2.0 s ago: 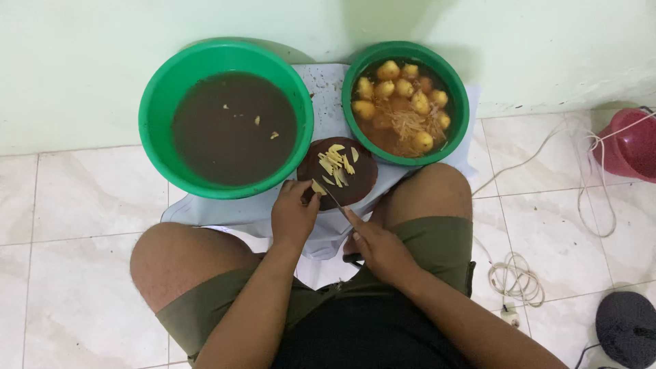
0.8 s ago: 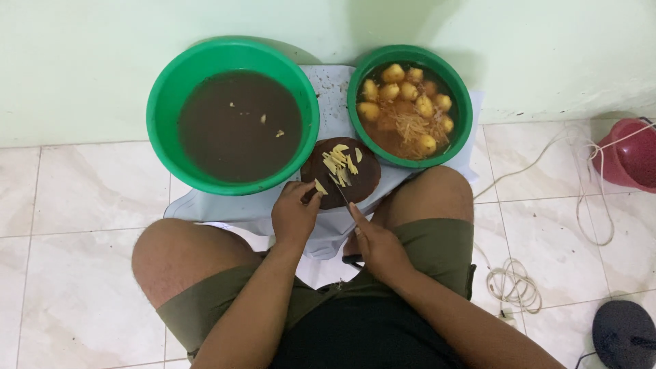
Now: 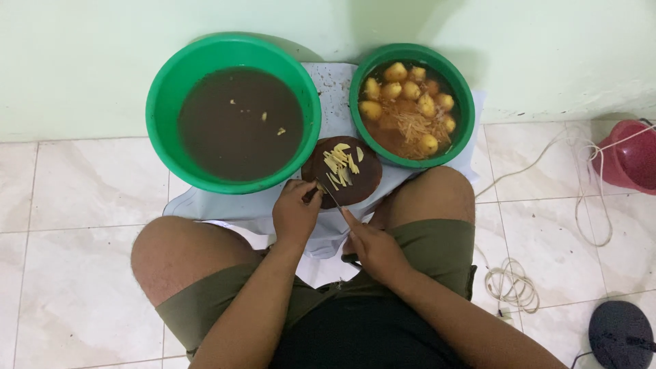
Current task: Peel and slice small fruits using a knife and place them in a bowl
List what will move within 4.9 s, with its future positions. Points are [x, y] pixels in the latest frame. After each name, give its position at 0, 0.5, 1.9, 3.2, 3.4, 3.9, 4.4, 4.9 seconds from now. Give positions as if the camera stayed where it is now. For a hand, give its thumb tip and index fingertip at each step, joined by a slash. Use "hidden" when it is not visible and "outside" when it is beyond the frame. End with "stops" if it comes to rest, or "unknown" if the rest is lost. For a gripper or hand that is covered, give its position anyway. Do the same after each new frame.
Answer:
kitchen knife: [337, 205] [339, 208] [361, 210] [355, 202] [357, 202] [351, 206] [347, 207] [337, 203]
pale yellow fruit slice: [319, 187] [320, 187] [347, 191] hidden hidden hidden hidden hidden
pale yellow fruit slice: [341, 147] [341, 147] hidden [323, 174] [315, 174] [316, 182] stops
left hand: [318, 192]/[315, 185] [319, 191]/[315, 184] [332, 144]/[331, 145] [318, 179]/[314, 172] [316, 181]/[312, 171] [319, 193]/[312, 185] stops
right hand: [354, 235]/[341, 209] [355, 236]/[344, 210] [372, 243]/[368, 229] [367, 230]/[360, 208] [368, 227]/[361, 205] [366, 237]/[353, 209] [363, 235]/[348, 208] [354, 237]/[342, 208]

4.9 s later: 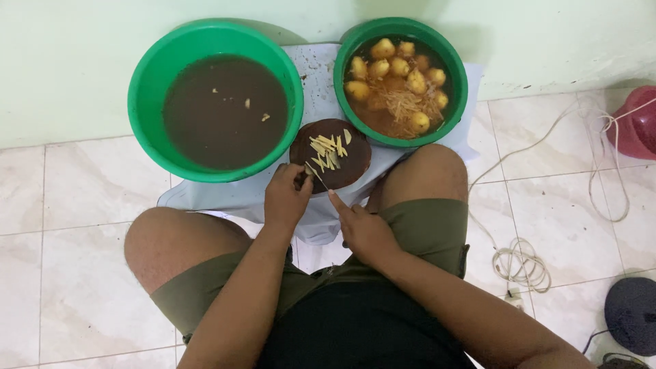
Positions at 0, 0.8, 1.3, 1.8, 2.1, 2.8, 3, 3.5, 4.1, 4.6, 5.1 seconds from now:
kitchen knife: [326, 188] [324, 188] [326, 191] [332, 195] [341, 190] [344, 191] [345, 191] [344, 189] [343, 187] [340, 183] [335, 186]
pale yellow fruit slice: [347, 136] [347, 136] [347, 136] [347, 136] [347, 136] [354, 139] [356, 139] [360, 141] [316, 186] [318, 167] [317, 167]
left hand: [308, 179]/[303, 171] [307, 178]/[303, 172] [307, 179]/[301, 171] [307, 175]/[305, 174] [323, 160]/[323, 158] [344, 137]/[340, 133] [346, 137]/[341, 132] [345, 145]/[347, 140] [305, 187]/[308, 176] [312, 177]/[310, 166] [314, 175]/[309, 165]
right hand: [344, 221]/[331, 192] [341, 218]/[328, 192] [342, 223]/[330, 195] [345, 217]/[333, 188] [351, 219]/[344, 192] [356, 218]/[347, 195] [357, 218]/[348, 195] [356, 221]/[348, 193] [353, 218]/[348, 190] [355, 218]/[344, 189] [351, 221]/[340, 194]

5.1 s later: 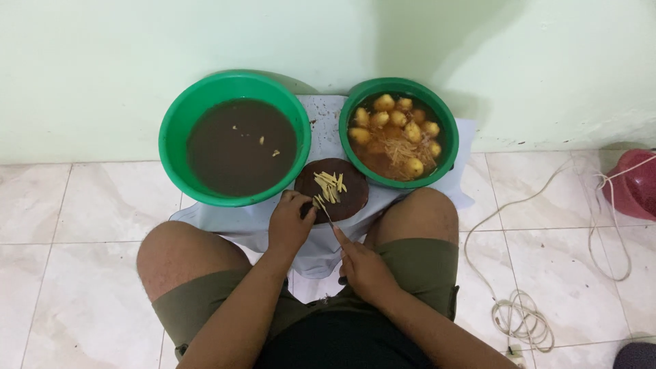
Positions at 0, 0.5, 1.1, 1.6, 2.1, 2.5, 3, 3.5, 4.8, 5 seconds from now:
kitchen knife: [331, 222] [336, 205] [329, 214] [328, 215] [344, 211] [356, 203] [415, 230] [379, 214] [346, 186] [352, 188]
round wooden cutting board: [331, 191] [331, 191] [331, 191] [331, 191] [331, 191] [331, 191] [331, 191] [331, 191] [313, 202] [315, 211]
pile of thin fruit strips: [329, 186] [332, 180] [331, 177] [331, 177] [331, 177] [331, 178] [326, 177] [326, 177] [316, 195] [317, 203]
left hand: [313, 211]/[309, 201] [314, 211]/[311, 205] [313, 210]/[311, 200] [311, 212]/[311, 203] [319, 213]/[318, 191] [329, 223]/[339, 194] [322, 222]/[317, 189] [301, 255]/[297, 231] [288, 213]/[274, 217] [292, 216]/[279, 224]
right hand: [344, 257]/[335, 230] [350, 236]/[340, 209] [345, 244]/[333, 219] [343, 244]/[332, 220] [347, 232]/[348, 204] [371, 222]/[363, 209] [432, 262]/[431, 239] [388, 247]/[392, 224] [343, 209]/[343, 208] [350, 216]/[350, 219]

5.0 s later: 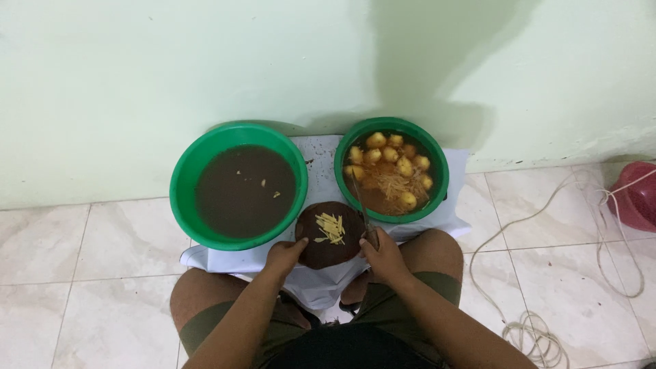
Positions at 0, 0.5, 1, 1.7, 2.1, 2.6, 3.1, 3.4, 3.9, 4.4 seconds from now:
kitchen knife: [363, 211] [369, 223] [401, 213] [399, 219] [405, 201] [399, 210] [416, 213] [418, 232] [412, 212] [353, 228]
round wooden cutting board: [329, 235] [326, 249] [345, 235] [365, 205] [360, 204] [362, 206] [343, 228] [346, 229] [322, 248] [317, 236]
pile of thin fruit strips: [330, 228] [330, 241] [346, 225] [371, 193] [395, 178] stops
left hand: [307, 240]/[296, 247] [309, 265]/[307, 254] [322, 249]/[322, 243] [347, 215]/[344, 213] [349, 209]/[336, 212] [351, 212]/[338, 213] [322, 241]/[320, 238] [325, 242]/[323, 236] [301, 266]/[300, 259] [295, 258]/[281, 245]
right hand: [363, 239]/[363, 241] [364, 248]/[362, 240] [423, 245]/[415, 226] [435, 256]/[428, 231] [428, 226]/[420, 206] [429, 236]/[421, 219] [429, 242]/[430, 220] [426, 249]/[423, 229] [427, 246]/[429, 229] [373, 255]/[370, 246]

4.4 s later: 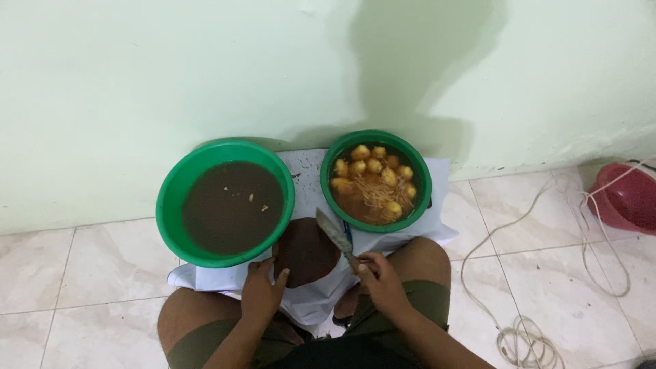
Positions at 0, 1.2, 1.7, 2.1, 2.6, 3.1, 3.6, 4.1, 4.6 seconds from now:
kitchen knife: [341, 242] [429, 235] [428, 234] [430, 235] [430, 236] [432, 233] [438, 228] [342, 271] [340, 273]
peeled yellow fruit chunk: hidden hidden [355, 198] [357, 191] [361, 182] [342, 212] [315, 243] [315, 249] [314, 251]
left hand: [286, 273]/[271, 261] [356, 205]/[357, 204] [349, 202]/[363, 184] [353, 197]/[356, 183] [361, 188]/[360, 174] [345, 219]/[340, 204] [316, 254]/[314, 238] [318, 254]/[312, 240] [314, 256]/[313, 251]
right hand: [362, 268]/[360, 259] [424, 271]/[436, 258] [424, 270]/[438, 248] [425, 270]/[439, 253] [427, 271]/[439, 259] [428, 268]/[440, 254] [434, 259]/[444, 244] [360, 294]/[354, 266] [356, 293]/[342, 271]

